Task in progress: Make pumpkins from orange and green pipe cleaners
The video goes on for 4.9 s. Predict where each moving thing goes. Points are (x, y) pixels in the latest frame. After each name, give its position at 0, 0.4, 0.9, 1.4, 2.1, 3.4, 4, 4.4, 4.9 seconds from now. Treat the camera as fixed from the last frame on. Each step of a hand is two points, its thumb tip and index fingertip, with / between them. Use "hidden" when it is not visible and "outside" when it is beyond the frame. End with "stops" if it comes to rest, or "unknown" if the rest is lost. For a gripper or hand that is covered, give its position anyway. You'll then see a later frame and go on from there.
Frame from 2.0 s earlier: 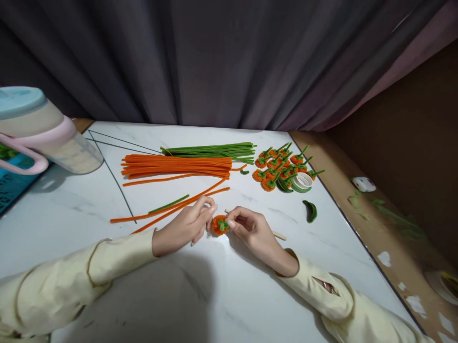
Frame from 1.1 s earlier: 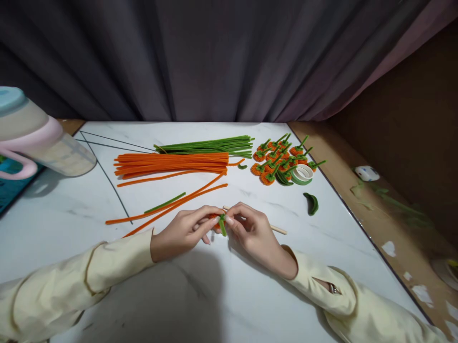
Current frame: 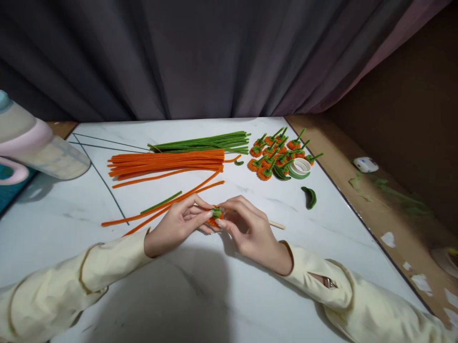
left hand: (215, 213)/(210, 212) (216, 214)/(209, 214) (216, 218)/(209, 218) (212, 211)/(213, 204) (215, 217)/(211, 216) (209, 212)/(213, 217) (208, 210)/(219, 202) (214, 217)/(225, 204) (211, 210)/(219, 203)
right hand: (222, 218)/(218, 210) (226, 219)/(213, 217) (229, 221)/(215, 219) (215, 227)/(214, 208) (224, 221)/(217, 219) (213, 222)/(212, 209) (216, 216)/(211, 209) (220, 212)/(216, 216) (222, 206)/(214, 208)

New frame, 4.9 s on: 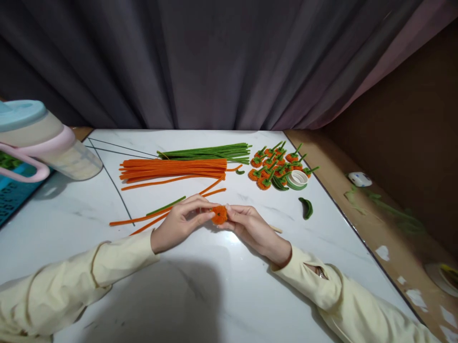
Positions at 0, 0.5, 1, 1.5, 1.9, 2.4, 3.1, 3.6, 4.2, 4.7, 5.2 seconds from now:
orange pipe cleaner pumpkin with green stem: (220, 215) (217, 213) (215, 214) (215, 218) (214, 221) (213, 224) (213, 218) (211, 216) (213, 214) (218, 214) (217, 211)
left hand: (213, 214)/(221, 208) (217, 212)/(219, 211) (216, 214)/(215, 212) (211, 219)/(220, 210) (210, 219)/(220, 212) (211, 222)/(222, 216) (216, 216)/(212, 213) (210, 218)/(211, 218) (213, 220)/(214, 211) (217, 223)/(219, 206) (213, 218)/(216, 208)
right hand: (224, 211)/(216, 213) (221, 215)/(224, 210) (223, 215)/(225, 216) (223, 219)/(224, 233) (220, 222)/(218, 231) (215, 222)/(219, 233) (223, 219)/(212, 212) (223, 221)/(210, 212) (224, 223)/(210, 207) (223, 214)/(215, 213) (217, 215)/(216, 210)

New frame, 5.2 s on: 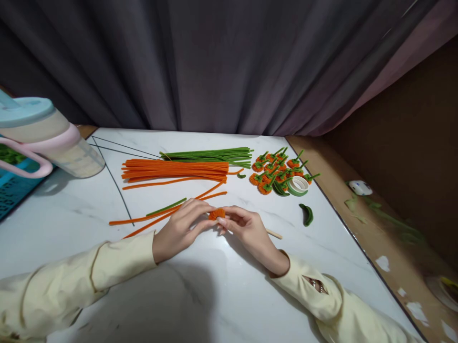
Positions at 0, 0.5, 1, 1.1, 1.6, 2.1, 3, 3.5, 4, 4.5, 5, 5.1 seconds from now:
orange pipe cleaner pumpkin with green stem: (218, 214) (215, 214) (213, 216) (213, 217) (213, 220) (211, 224) (211, 231) (211, 232) (215, 228) (218, 227) stops
left hand: (213, 222)/(217, 211) (211, 211)/(215, 208) (211, 213)/(215, 215) (211, 213)/(214, 216) (216, 232)/(224, 212) (217, 235)/(218, 225) (217, 246)/(218, 230) (216, 247)/(217, 230) (214, 235)/(227, 220) (215, 226)/(216, 214) (210, 225)/(221, 224) (210, 227)/(221, 226)
right hand: (218, 219)/(216, 214) (226, 219)/(222, 214) (227, 222)/(222, 221) (226, 222)/(220, 222) (228, 225)/(216, 224) (228, 232)/(214, 229) (227, 239)/(214, 240) (220, 236)/(223, 235) (224, 234)/(223, 238) (216, 238)/(219, 234) (229, 231)/(218, 220) (229, 231)/(218, 221)

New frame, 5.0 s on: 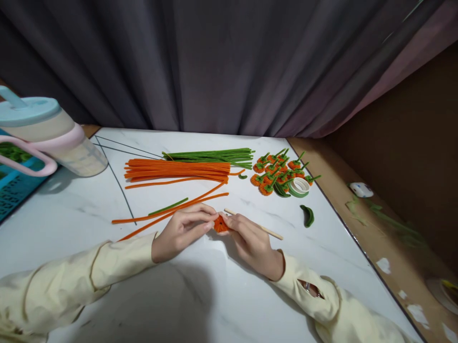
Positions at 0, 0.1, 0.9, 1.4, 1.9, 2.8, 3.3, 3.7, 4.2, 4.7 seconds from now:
orange pipe cleaner pumpkin with green stem: (221, 224) (221, 224) (220, 225) (218, 234) (220, 217) (219, 216) (218, 219) (219, 220) (217, 221) (215, 221)
left hand: (212, 224)/(223, 224) (212, 226)/(223, 226) (217, 217)/(226, 216) (219, 219)/(226, 216) (216, 210)/(227, 208) (216, 213)/(221, 208) (217, 228)/(225, 211) (216, 232)/(225, 211) (219, 232)/(226, 215) (218, 232)/(221, 216)
right hand: (230, 231)/(219, 219) (230, 231)/(220, 221) (222, 232)/(219, 214) (211, 247)/(216, 233) (222, 215)/(213, 222) (229, 209)/(213, 218) (232, 228)/(220, 221) (227, 227)/(225, 221) (231, 229)/(222, 224) (230, 228)/(225, 227)

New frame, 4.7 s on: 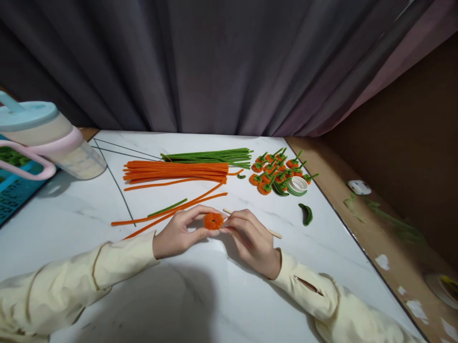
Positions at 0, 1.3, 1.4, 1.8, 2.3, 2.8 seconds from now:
orange pipe cleaner pumpkin with green stem: (213, 221) (213, 219) (212, 219) (213, 219) (213, 216) (215, 208)
left hand: (216, 232)/(220, 216) (217, 230)/(221, 214) (217, 230)/(221, 213) (216, 231)/(223, 212) (214, 225)/(221, 207) (212, 209)/(219, 203)

